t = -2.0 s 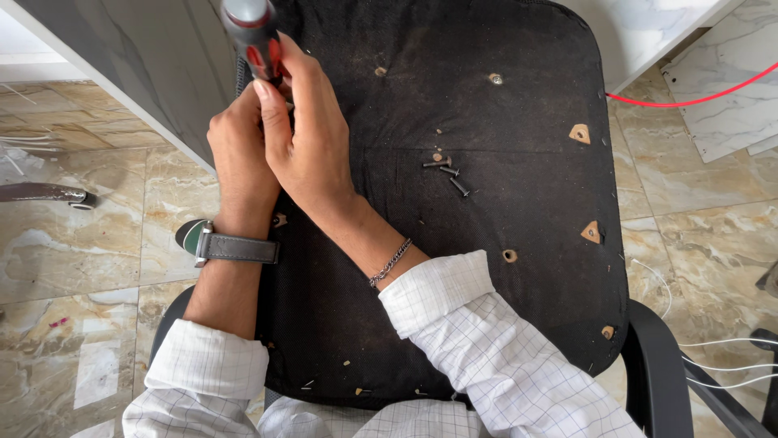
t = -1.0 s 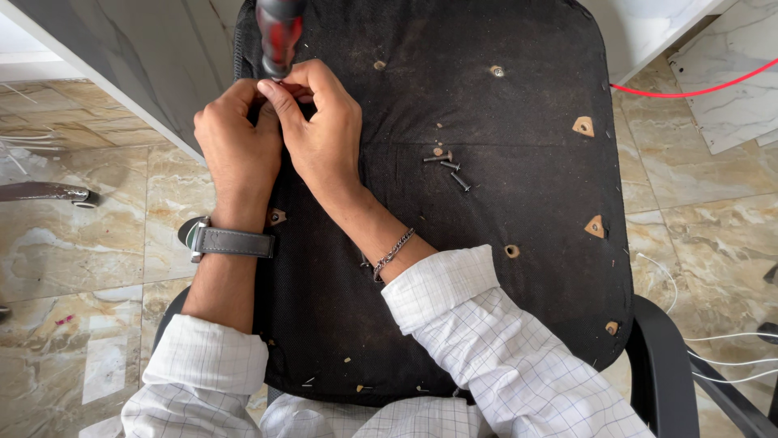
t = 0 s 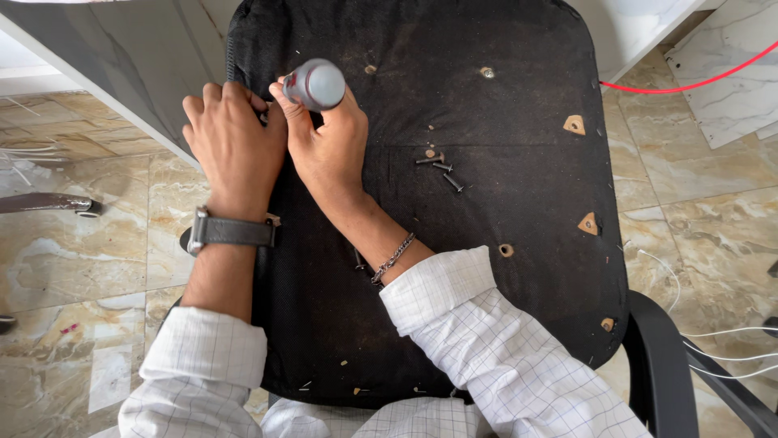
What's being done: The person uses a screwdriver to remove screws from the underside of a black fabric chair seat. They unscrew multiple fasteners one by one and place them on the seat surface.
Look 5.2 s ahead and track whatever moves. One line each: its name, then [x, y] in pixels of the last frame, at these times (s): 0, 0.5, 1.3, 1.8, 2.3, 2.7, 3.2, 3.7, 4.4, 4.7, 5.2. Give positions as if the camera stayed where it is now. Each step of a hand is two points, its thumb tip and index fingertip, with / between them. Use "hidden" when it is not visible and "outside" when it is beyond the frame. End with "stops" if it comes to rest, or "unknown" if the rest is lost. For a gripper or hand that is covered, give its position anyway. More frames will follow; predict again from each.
red and black screwdriver: [301, 88] [295, 86] [297, 95] [277, 96] [282, 85] [290, 101] [293, 92] [291, 76] [302, 66] [288, 59] [275, 48]
left hand: [274, 103]/[255, 111] [274, 106]/[256, 111] [264, 110]/[261, 114] [280, 99]/[257, 110] [274, 102]/[262, 114] [272, 114]/[257, 111] [276, 109]/[259, 104] [278, 117]/[261, 106] [281, 116]/[265, 103] [271, 122]/[267, 108] [279, 119]/[266, 108]
right hand: [269, 88]/[279, 86] [266, 90]/[285, 103] [260, 95]/[275, 95] [263, 98]/[288, 113] [263, 101]/[276, 100] [262, 105]/[271, 101] [262, 101]/[273, 98] [261, 93]/[273, 100] [269, 88]/[283, 103] [259, 87]/[269, 89] [259, 88]/[262, 74]

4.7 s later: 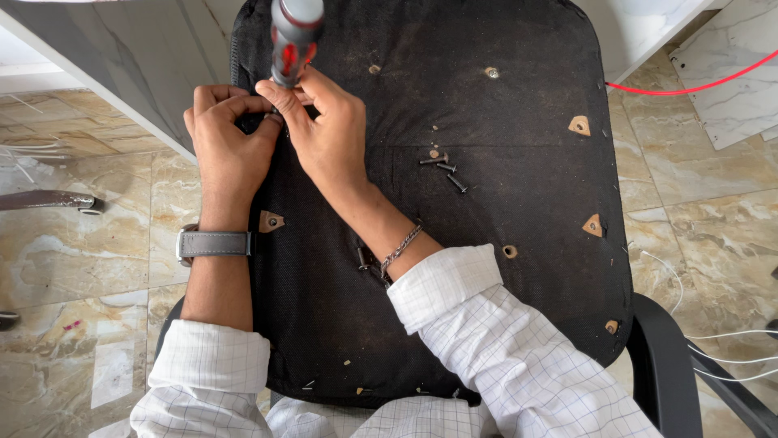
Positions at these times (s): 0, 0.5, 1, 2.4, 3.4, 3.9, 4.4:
red and black screwdriver: [289, 58] [277, 48] [277, 37] [269, 29] [240, 37] [263, 35] [231, 39]
right hand: [260, 86]/[271, 89] [261, 87]/[264, 74] [262, 75]/[270, 79] [264, 81]/[257, 65] [256, 87]/[260, 79] [266, 86]/[266, 85] [259, 90]/[263, 87]

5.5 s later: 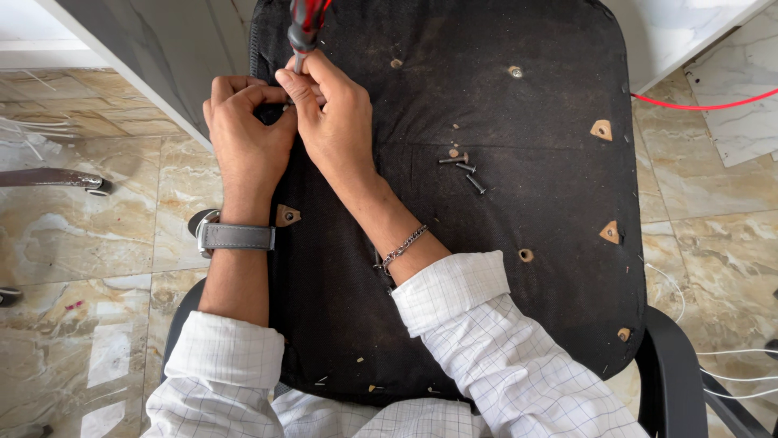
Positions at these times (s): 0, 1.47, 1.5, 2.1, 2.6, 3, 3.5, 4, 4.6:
red and black screwdriver: [305, 27] [272, 33] [268, 33] [310, 25] [308, 26] [295, 25] [296, 25] [295, 27] [299, 31]
right hand: [277, 72]/[284, 78] [276, 77]/[277, 76] [276, 77]/[273, 71] [286, 64]/[281, 53] [287, 66]/[283, 56] [283, 76]/[284, 54] [282, 71]/[292, 82] [279, 71]/[288, 85] [280, 72]/[284, 75]

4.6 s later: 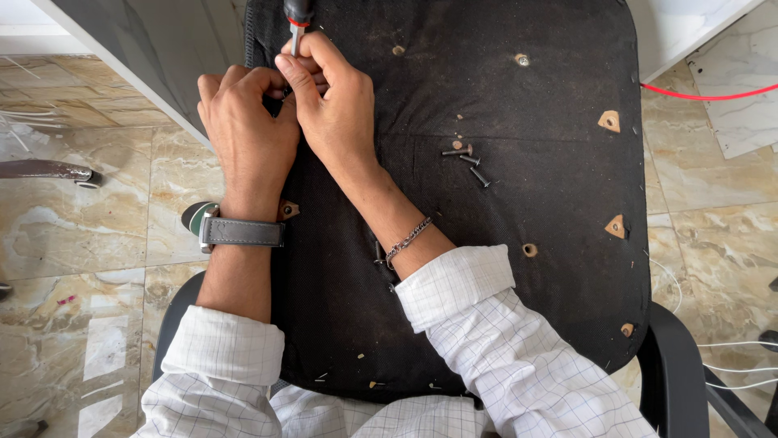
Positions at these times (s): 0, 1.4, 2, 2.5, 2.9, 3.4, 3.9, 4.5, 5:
left hand: [290, 93]/[284, 91] [294, 77]/[281, 94] stops
right hand: [278, 58]/[281, 62] [275, 58]/[274, 43] [286, 54]/[283, 31] [284, 52]/[278, 32] [283, 54]/[279, 34] [284, 49]/[296, 56] [279, 52]/[276, 37] [286, 51]/[289, 57] [284, 51]/[292, 65]

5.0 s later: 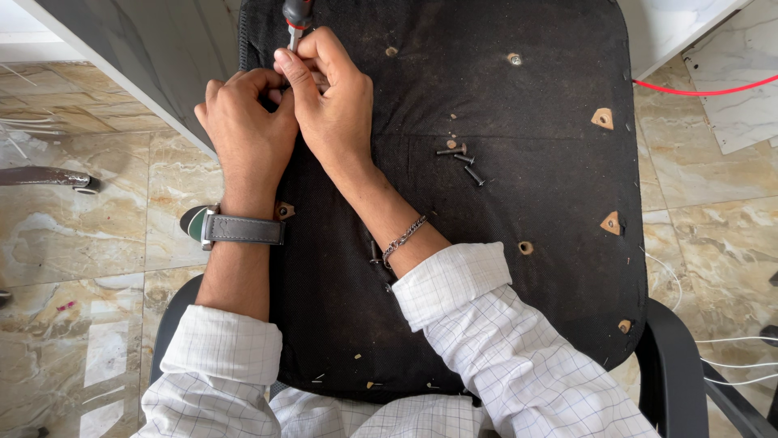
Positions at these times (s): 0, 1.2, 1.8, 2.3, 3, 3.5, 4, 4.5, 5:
red and black screwdriver: [297, 17] [304, 11] [299, 16] [302, 17] [320, 10] outside outside outside outside
left hand: [293, 82]/[285, 86] [291, 83]/[283, 86] [297, 89]/[286, 84] [287, 96]/[283, 84] [298, 98]/[282, 87] [287, 88]/[281, 86] stops
right hand: [281, 55]/[289, 68] [281, 55]/[287, 61] [284, 57]/[284, 58] [283, 55]/[286, 59] [292, 53]/[291, 48] [277, 51]/[286, 61] [277, 53]/[294, 67] [272, 59]/[288, 62] [271, 62]/[285, 71]

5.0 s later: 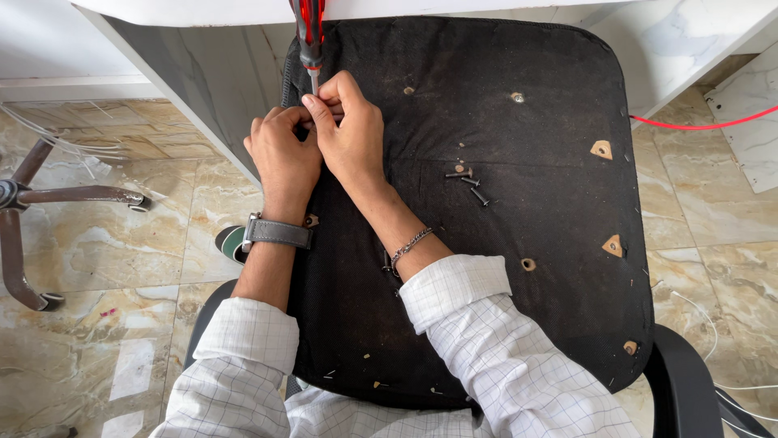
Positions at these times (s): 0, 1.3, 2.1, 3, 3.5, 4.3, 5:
red and black screwdriver: [311, 44] [302, 69] [375, 71] [411, 148] [525, 237] [583, 319] [578, 316]
black screw: hidden hidden [301, 123] [321, 174] hidden hidden [422, 232]
left hand: [317, 122]/[312, 119] [316, 119]/[312, 117] [317, 126]/[298, 123] [335, 176]/[323, 169] [479, 338]/[450, 251] [495, 218]/[475, 157] [388, 308]/[363, 246]
right hand: [306, 96]/[317, 103] [308, 104]/[312, 107] [344, 97]/[346, 99] [368, 178]/[372, 177] [464, 246]/[458, 245] [532, 263]/[523, 260] [520, 263]/[513, 252]

